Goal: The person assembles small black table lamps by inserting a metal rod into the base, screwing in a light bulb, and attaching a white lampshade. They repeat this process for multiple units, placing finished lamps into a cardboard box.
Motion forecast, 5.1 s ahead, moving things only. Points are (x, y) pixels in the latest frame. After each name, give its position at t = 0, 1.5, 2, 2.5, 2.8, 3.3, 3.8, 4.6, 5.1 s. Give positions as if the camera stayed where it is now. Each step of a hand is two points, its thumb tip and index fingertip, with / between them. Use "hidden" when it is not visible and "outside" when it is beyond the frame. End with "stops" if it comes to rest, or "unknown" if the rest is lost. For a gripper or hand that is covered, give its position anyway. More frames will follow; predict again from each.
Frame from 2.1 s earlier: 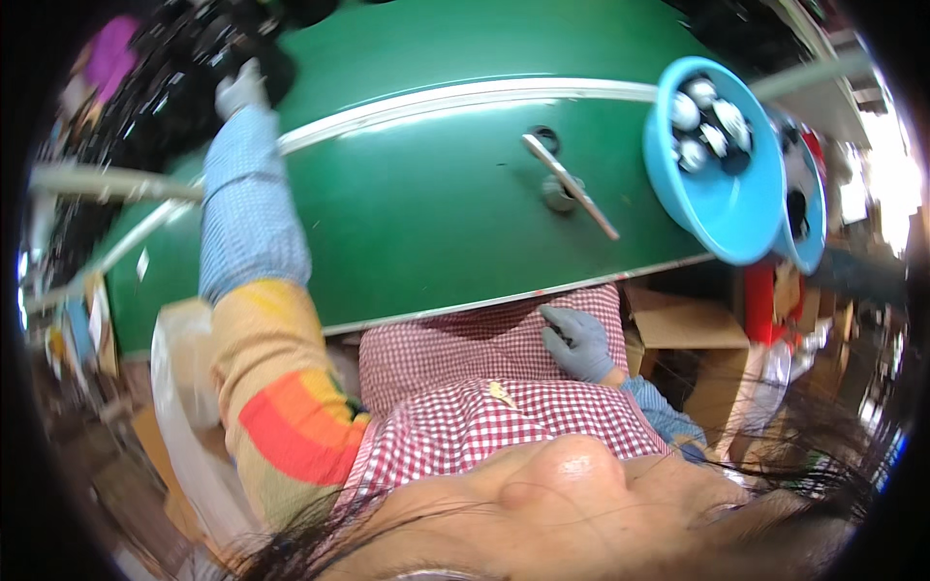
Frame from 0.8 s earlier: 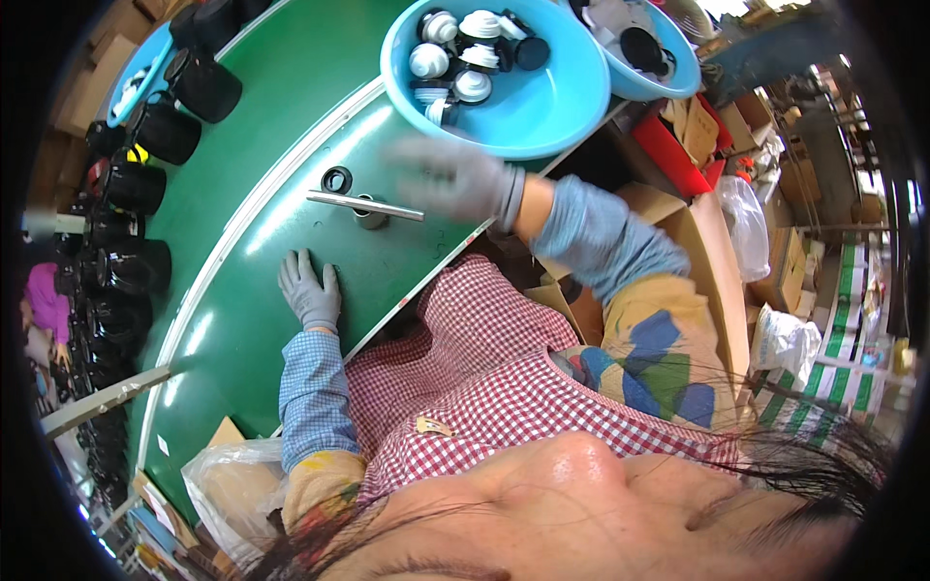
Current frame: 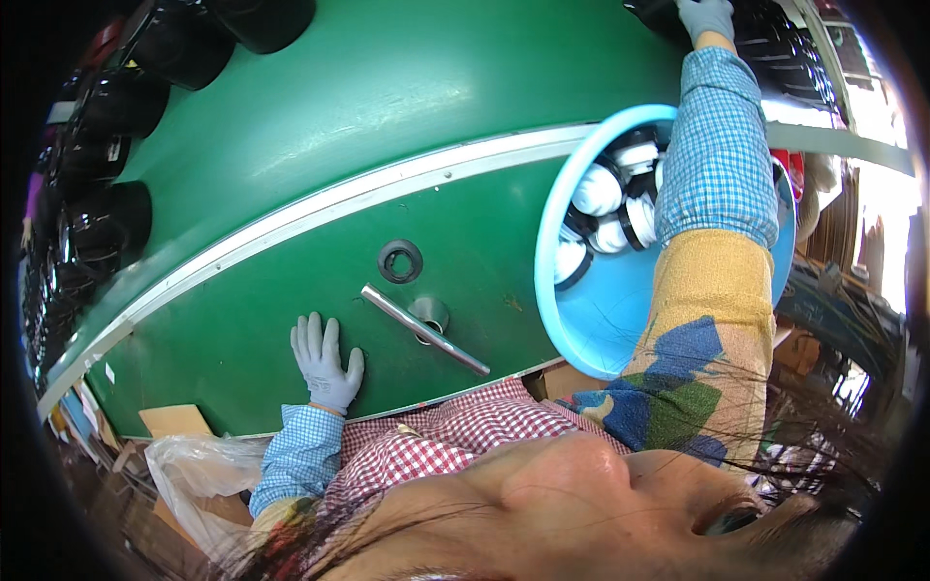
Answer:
black thermos jug: (663, 15) (377, 556) (342, 512) (323, 477) (342, 474) hidden hidden (435, 507) (436, 506)
round black base cap: hidden hidden hidden (552, 374) (545, 371) (539, 375) (517, 500) (486, 507) (489, 501)
left hand: (351, 352)/(331, 319) (411, 535)/(412, 509) (394, 517)/(396, 486) (367, 472)/(366, 439) (376, 465)/(372, 432) unknown
right hand: outside outside outside (598, 412)/(608, 403) (535, 393)/(563, 366) (524, 391)/(565, 363) (503, 505)/(544, 482) (480, 508)/(477, 507) (478, 509)/(485, 484)

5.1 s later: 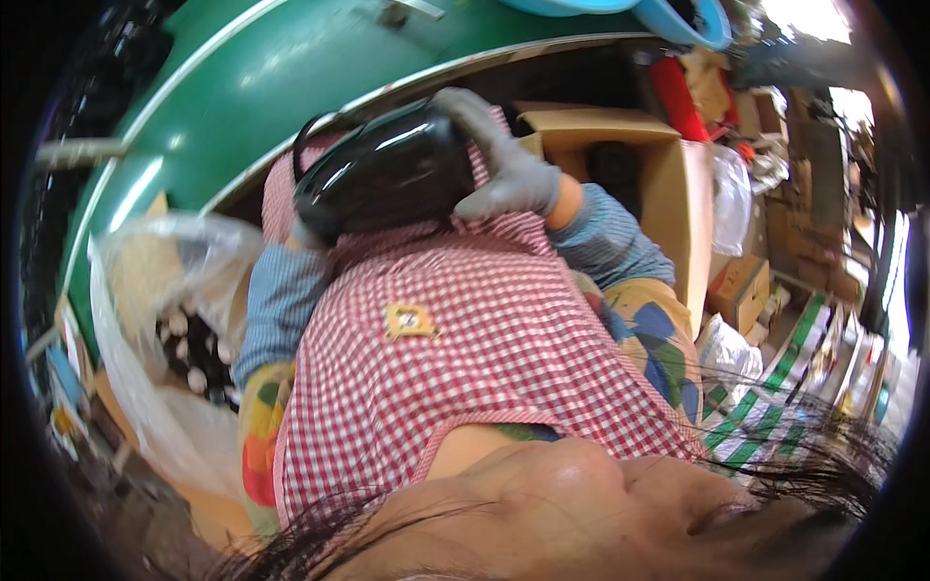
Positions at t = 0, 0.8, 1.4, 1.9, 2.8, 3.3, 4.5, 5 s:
black thermos jug: (381, 171) (378, 203) (373, 181) (375, 162) (381, 172) (400, 177) (399, 173) (374, 174)
round black base cap: (459, 157) (449, 227) (440, 167) (468, 126) (469, 140) (483, 157) (472, 151) (455, 148)
right hand: (458, 218)/(439, 98) (452, 280)/(389, 220) (447, 239)/(413, 124) (471, 166)/(458, 70) (483, 157)/(450, 84) (501, 203)/(450, 99) (477, 190)/(452, 98) (467, 185)/(448, 108)

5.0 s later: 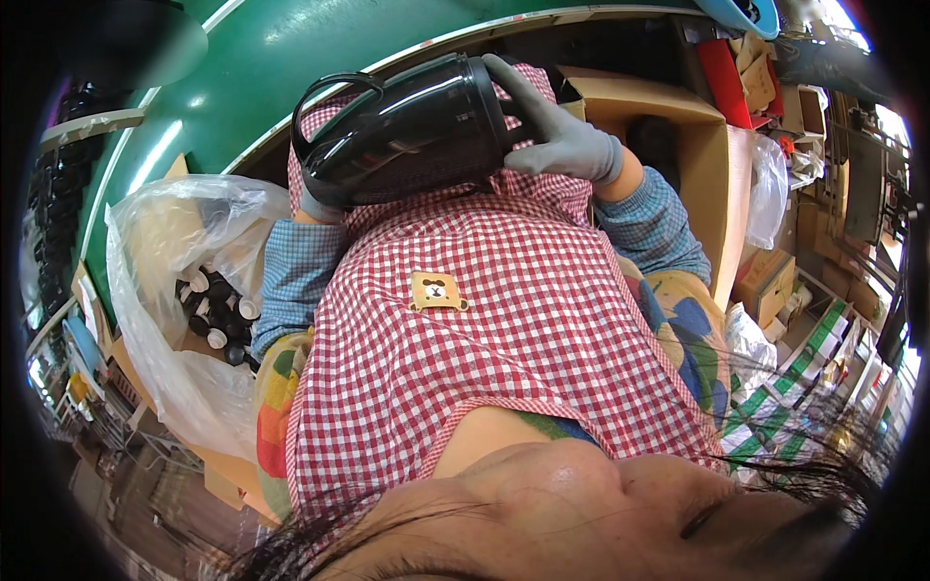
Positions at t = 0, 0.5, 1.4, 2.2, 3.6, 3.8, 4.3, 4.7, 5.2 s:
black thermos jug: (400, 135) (401, 133) (408, 122) (417, 139) (416, 138) (423, 140) (428, 137) (436, 137) (414, 134)
round black base cap: (488, 110) (493, 105) (492, 90) (496, 124) hidden hidden hidden hidden hidden
left hand: (341, 136)/(364, 112) (331, 132)/(356, 115) (349, 118)/(375, 100) (360, 119)/(389, 107) (410, 177)/(408, 119) (416, 178)/(415, 133) (430, 169)/(421, 129) (423, 179)/(396, 99) (409, 179)/(376, 96)
right hand: (500, 150)/(482, 68) (500, 125)/(483, 46) (491, 82)/(472, 32) (493, 151)/(471, 57) (436, 179)/(400, 115) (439, 173)/(421, 135) (442, 165)/(419, 129) (470, 161)/(440, 80) (474, 105)/(445, 77)

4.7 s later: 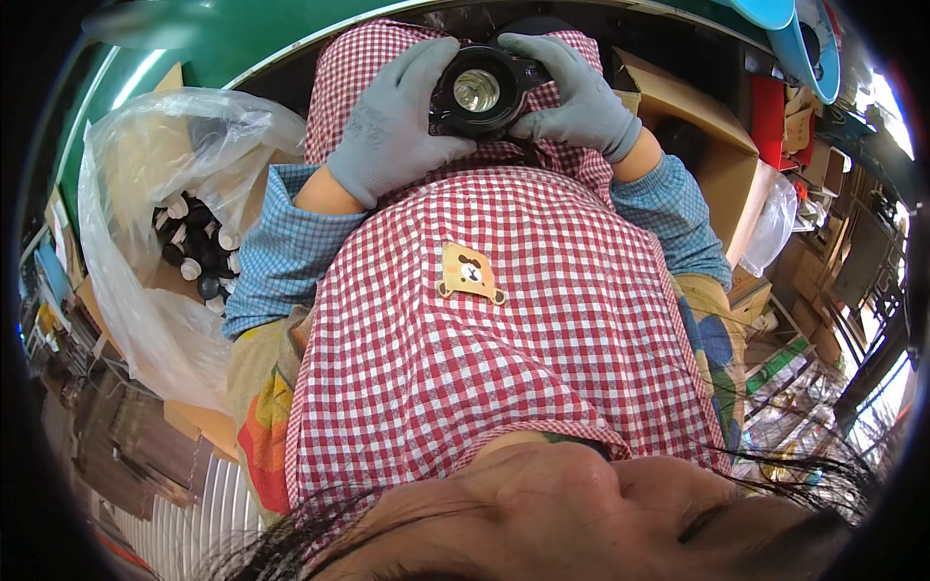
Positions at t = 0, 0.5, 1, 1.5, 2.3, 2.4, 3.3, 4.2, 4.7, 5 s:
black thermos jug: (478, 94) (458, 89) (449, 84) (458, 103) (516, 179) stops
round black base cap: hidden hidden (529, 60) (465, 54) (533, 122) stops
metal T-handle wrench: hidden hidden hidden outside (531, 12) (520, 41) (526, 101) (508, 75) (532, 95) (516, 93)
left hand: (458, 139)/(452, 44) (446, 138)/(435, 36) (397, 73)/(401, 57) (431, 166)/(421, 131) outside (451, 27)/outside (474, 67)/(464, 63) (621, 199)/(622, 179) (482, 194)/(449, 181) (510, 112)/(506, 79)
right hand: (512, 130)/(503, 35) (530, 72)/(509, 33) (562, 41)/outside (488, 44)/(457, 15) (618, 26)/outside (597, 53)/(567, 14) (592, 100)/(565, 66) outside (550, 101)/(561, 83) (534, 102)/(556, 73)

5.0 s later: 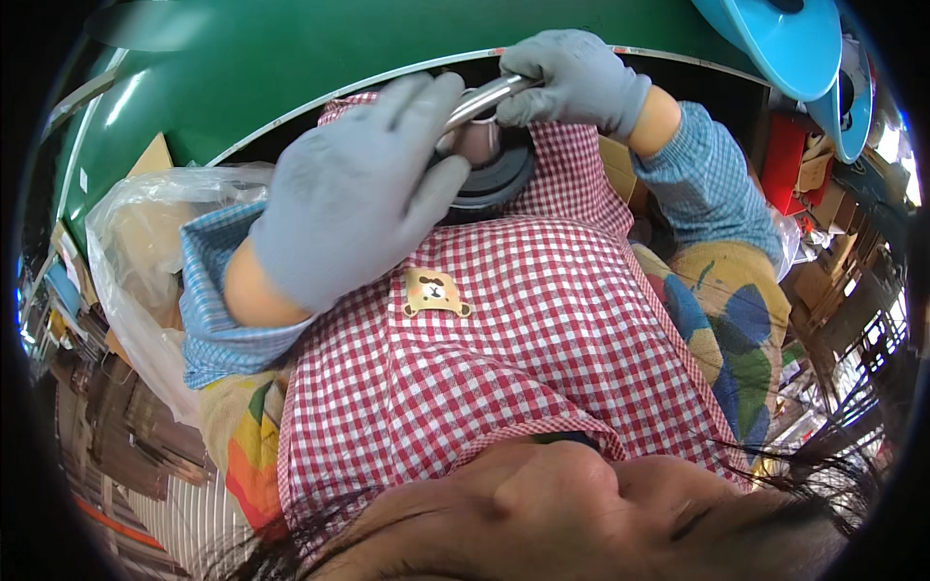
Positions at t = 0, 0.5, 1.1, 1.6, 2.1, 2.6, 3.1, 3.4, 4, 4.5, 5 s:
black thermos jug: (477, 212) (477, 212) (477, 212) (485, 202) (530, 240) (505, 221) (506, 199) (473, 194) (477, 184) (461, 206) (461, 206)
round black base cap: (488, 174) (488, 174) (488, 174) (494, 137) hidden hidden hidden (471, 94) (477, 113) (461, 153) (461, 153)
metal T-handle wrench: (475, 116) (473, 127) (492, 82) hidden hidden hidden hidden hidden hidden (471, 97) (463, 110)
left hand: (459, 150)/(454, 115) (444, 102)/(439, 100) (387, 18)/outside (416, 218)/(432, 217) (406, 194)/(415, 151) (401, 196)/(412, 135) (374, 167)/(406, 154) (353, 153)/(402, 146) (438, 223)/(419, 207) (401, 71)/(410, 37) (418, 71)/(423, 68)
right hand: (497, 119)/(520, 84) (560, 88)/(455, 50) (544, 102)/(500, 33) outside (624, 174)/(533, 108) (563, 163)/(517, 124) (571, 137)/(519, 107) (562, 204)/(511, 175) outside (526, 100)/(493, 61) (513, 128)/(491, 83)

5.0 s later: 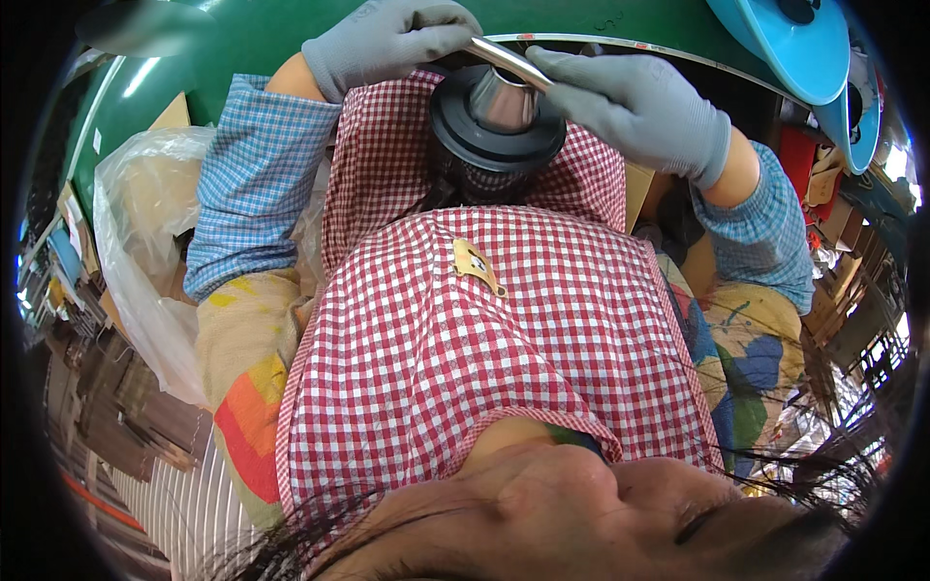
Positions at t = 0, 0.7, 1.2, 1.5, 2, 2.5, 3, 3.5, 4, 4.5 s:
black thermos jug: (488, 180) (488, 180) (488, 180) (488, 180) (504, 120) (514, 82) (483, 130) (497, 146) (487, 142) (499, 142)
metal T-handle wrench: (506, 80) (468, 86) (480, 81) (539, 22) outside outside hidden hidden hidden hidden
black and white stopper lid: hidden hidden hidden hidden hidden hidden (595, 158) (621, 129) (612, 142) (598, 149)
left hand: (465, 38)/(467, 39) (492, 57)/(467, 79) (509, 55)/(500, 67) (417, 127)/(440, 97) (429, 174)/(440, 167) (398, 115)/(411, 62) (407, 141)/(424, 91) (434, 156)/(430, 142) (426, 139)/(444, 105) (439, 136)/(457, 98)
right hand: (557, 100)/(535, 58) (480, 185)/(432, 174) (457, 168)/(431, 171) outside outside outside (604, 159)/(605, 122) (600, 153)/(635, 94) (601, 175)/(633, 90) (587, 184)/(615, 93)

